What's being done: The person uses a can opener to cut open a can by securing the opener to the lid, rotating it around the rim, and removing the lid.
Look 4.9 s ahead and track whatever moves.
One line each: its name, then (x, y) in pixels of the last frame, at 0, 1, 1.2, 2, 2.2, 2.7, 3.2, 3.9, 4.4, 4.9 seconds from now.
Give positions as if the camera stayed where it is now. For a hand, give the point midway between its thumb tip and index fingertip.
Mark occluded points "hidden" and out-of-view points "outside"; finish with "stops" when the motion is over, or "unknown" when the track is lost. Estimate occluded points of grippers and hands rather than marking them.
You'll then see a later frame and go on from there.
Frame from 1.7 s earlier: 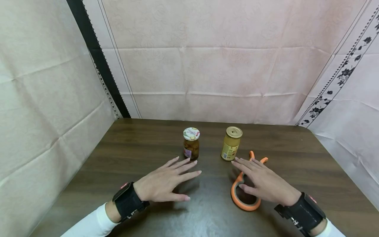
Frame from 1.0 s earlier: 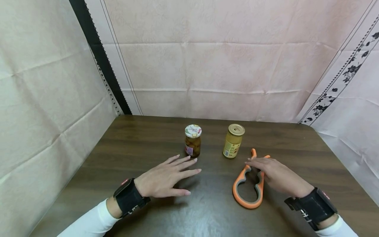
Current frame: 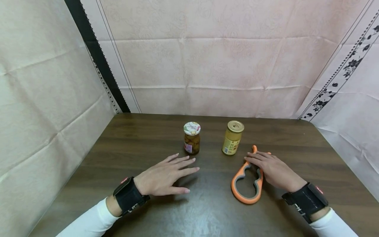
orange and gray jar opener: (249, 178) (246, 179) (246, 179) (247, 183) (244, 179) (239, 175) (236, 173) (232, 173) (230, 175) (229, 175)
right hand: (252, 163) (257, 165) (258, 165) (259, 166) (258, 165) (258, 164) (253, 170) (249, 171) (246, 170) (245, 170)

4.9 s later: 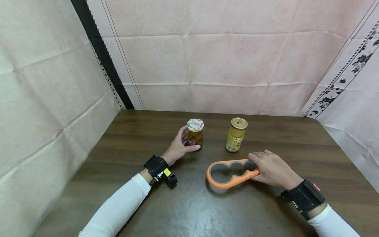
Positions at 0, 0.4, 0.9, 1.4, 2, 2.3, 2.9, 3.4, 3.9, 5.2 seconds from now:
orange and gray jar opener: (232, 172) (231, 172) (229, 168) (223, 162) (224, 167) (224, 168) (223, 170) (222, 172) (221, 175) (219, 178)
glass jar with floral lid: (195, 134) (195, 134) (195, 134) (195, 135) (193, 137) (193, 138) (194, 142) (196, 145) (197, 148) (207, 158)
left hand: (192, 135) (197, 134) (199, 135) (199, 137) (198, 140) (198, 142) (199, 146) (200, 149) (201, 152) (212, 165)
right hand: (248, 168) (247, 168) (247, 165) (242, 163) (242, 165) (242, 165) (241, 167) (240, 167) (238, 169) (236, 170)

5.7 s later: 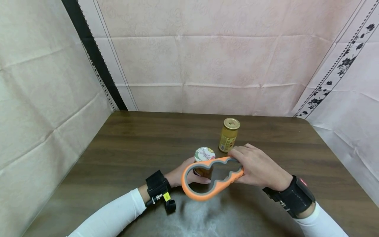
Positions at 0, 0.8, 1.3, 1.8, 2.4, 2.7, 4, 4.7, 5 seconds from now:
orange and gray jar opener: (211, 177) (210, 170) (208, 168) (208, 167) (206, 168) (205, 167) stops
glass jar with floral lid: (204, 162) (207, 167) (210, 169) (211, 170) stops
left hand: (211, 171) (223, 156) (220, 171) (219, 173) stops
right hand: (227, 169) (226, 162) (224, 161) (224, 162) (229, 163) stops

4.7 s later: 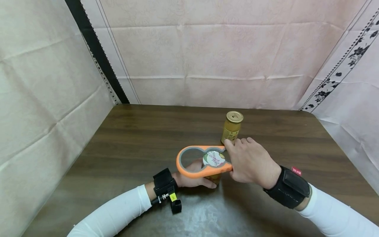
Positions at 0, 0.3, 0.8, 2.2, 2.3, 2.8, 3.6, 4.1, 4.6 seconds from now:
orange and gray jar opener: (204, 161) (205, 160) (204, 160) (205, 161) (205, 161) (204, 158) (200, 150) (197, 147) (197, 148)
glass jar with floral lid: (213, 166) (213, 166) (213, 166) (213, 167) (213, 166) (212, 163) (208, 158) stops
left hand: (219, 169) (219, 170) (220, 169) (220, 168) (220, 168) (221, 164) (215, 156) stops
right hand: (230, 159) (230, 158) (230, 158) (228, 158) (229, 158) (228, 155) (225, 152) (223, 152) (221, 152)

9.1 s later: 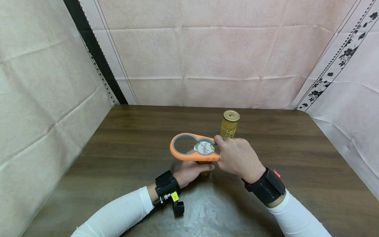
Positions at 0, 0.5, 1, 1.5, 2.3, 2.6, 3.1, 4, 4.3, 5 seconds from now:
orange and gray jar opener: (195, 147) (195, 148) (195, 147) (196, 148) (197, 152) (197, 153) (197, 156) stops

